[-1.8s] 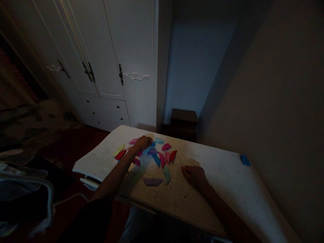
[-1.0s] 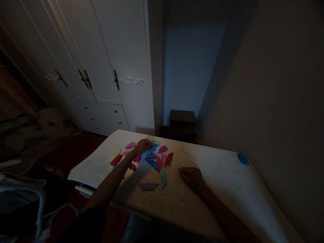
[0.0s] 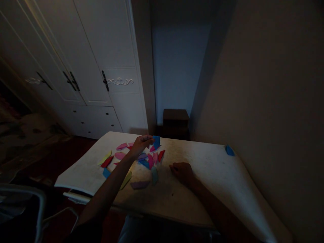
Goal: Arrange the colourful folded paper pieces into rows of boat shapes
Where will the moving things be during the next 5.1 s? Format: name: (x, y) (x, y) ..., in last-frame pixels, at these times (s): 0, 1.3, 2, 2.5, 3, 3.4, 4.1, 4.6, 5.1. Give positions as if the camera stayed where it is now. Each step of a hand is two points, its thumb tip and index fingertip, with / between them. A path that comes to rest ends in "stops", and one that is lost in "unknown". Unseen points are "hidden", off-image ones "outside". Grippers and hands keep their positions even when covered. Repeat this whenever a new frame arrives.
blue folded paper boat: (156, 142) (196, 146) (215, 147) (219, 148) stops
left hand: (155, 140)/(154, 141) (195, 147)/(192, 145) (217, 148)/(217, 146) (219, 151)/(220, 147) unknown
right hand: (171, 166)/(174, 172) (195, 161)/(198, 172) (193, 164)/(195, 171) (192, 166)/(194, 170) (192, 167)/(194, 171) (193, 166)/(195, 172) (195, 167)/(201, 175) (180, 164)/(181, 164) (145, 159)/(142, 158)

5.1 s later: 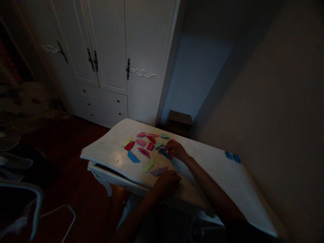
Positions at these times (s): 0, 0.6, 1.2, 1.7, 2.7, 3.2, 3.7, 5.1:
small purple folded paper boat: (163, 148) (164, 147) (165, 146) (168, 153) (173, 161) (198, 153) (219, 153) (222, 151)
left hand: (178, 183)/(181, 183) (176, 176)/(179, 176) (176, 175)/(178, 174) (171, 167)/(171, 161) (174, 165)/(172, 169) (177, 169)/(175, 173) (209, 184)/(207, 190) (204, 191)/(206, 194)
right hand: (167, 149)/(164, 148) (161, 150)/(159, 147) (165, 146)/(163, 146) (171, 151)/(169, 154) (175, 159)/(175, 164) (201, 150)/(198, 154) (221, 150)/(219, 152) (217, 152)/(221, 150)

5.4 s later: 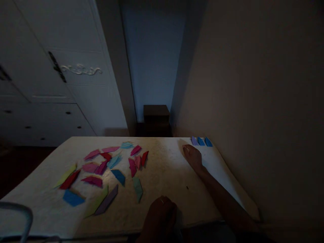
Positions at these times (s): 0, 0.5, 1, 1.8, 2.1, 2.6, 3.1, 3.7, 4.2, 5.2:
pale turquoise folded paper boat: (127, 145) (127, 145) (130, 145) (150, 135) (175, 137) (186, 138) (184, 139) (188, 140) stops
left hand: (172, 210)/(175, 212) (157, 185)/(157, 189) (127, 148)/(130, 142) (156, 137)/(151, 133) (181, 135)/(175, 137) (191, 140)/(185, 140) (184, 143)/(185, 138) (190, 145)/(188, 142) (188, 145)/(187, 139) (180, 146)/(180, 140)
right hand: (184, 147)/(183, 147) (165, 163)/(170, 172) (163, 165)/(169, 172) (163, 163)/(168, 170) (169, 154)/(171, 162) stops

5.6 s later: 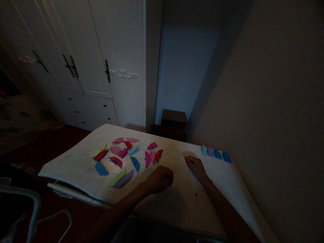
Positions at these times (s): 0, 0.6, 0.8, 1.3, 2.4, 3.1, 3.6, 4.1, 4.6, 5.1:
light blue folded paper boat: (134, 150) (134, 150) (134, 150) (135, 151) (132, 165) (131, 175) (137, 176) (145, 174) (179, 160) (194, 149)
left hand: (167, 180)/(170, 186) (138, 200)/(138, 203) (138, 201)/(138, 204) (135, 199)/(135, 202) (126, 181)/(126, 174) (132, 177)/(134, 181) (136, 180)/(138, 184) (141, 182)/(141, 185) (168, 190)/(168, 184) (173, 194)/(174, 194)
right hand: (186, 157)/(187, 165) (176, 156)/(177, 162) (152, 150)/(154, 151) (137, 148)/(141, 150) (134, 160)/(138, 162) (131, 177)/(135, 173) (135, 177)/(140, 179) (145, 177)/(147, 180) (181, 155)/(182, 159) (194, 144)/(194, 146)

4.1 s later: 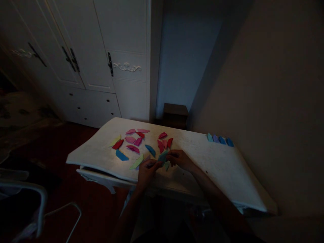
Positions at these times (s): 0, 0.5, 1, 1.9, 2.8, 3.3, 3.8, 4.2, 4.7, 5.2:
light blue folded paper boat: (164, 156) (191, 144) (200, 136) (203, 136) stops
left hand: (162, 162)/(161, 165) (185, 167)/(183, 164) (189, 170)/(188, 171) (189, 172)/(189, 173) (169, 163)/(170, 164) (125, 149)/(128, 143) (127, 147)/(132, 147) (124, 148)/(127, 146) (116, 147)/(117, 144) (119, 146)/(114, 144)
right hand: (166, 157)/(166, 161) (193, 139)/(193, 144) (201, 132)/(200, 134) (196, 138)/(199, 139) (198, 151)/(199, 158) (197, 163)/(198, 169) stops

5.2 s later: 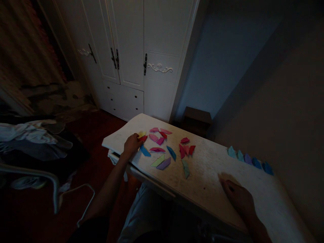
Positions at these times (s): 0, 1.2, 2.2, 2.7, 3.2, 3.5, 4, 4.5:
red folded paper boat: (143, 139) (141, 140) (207, 149) (252, 173) (272, 182) (275, 184) (273, 179) (278, 181)
left hand: (143, 140)/(139, 138) (143, 143)/(141, 138) (210, 154)/(206, 150) (253, 178)/(250, 174) (274, 184)/(272, 179) (277, 185)/(275, 182) (281, 187)/(276, 184) (280, 187)/(281, 185)
right hand: (222, 180)/(222, 187) (222, 181)/(223, 190) (225, 179)/(225, 190) (259, 198)/(254, 208) (274, 202)/(265, 210) (276, 202)/(267, 212) (276, 202)/(268, 212) (273, 203)/(267, 214)

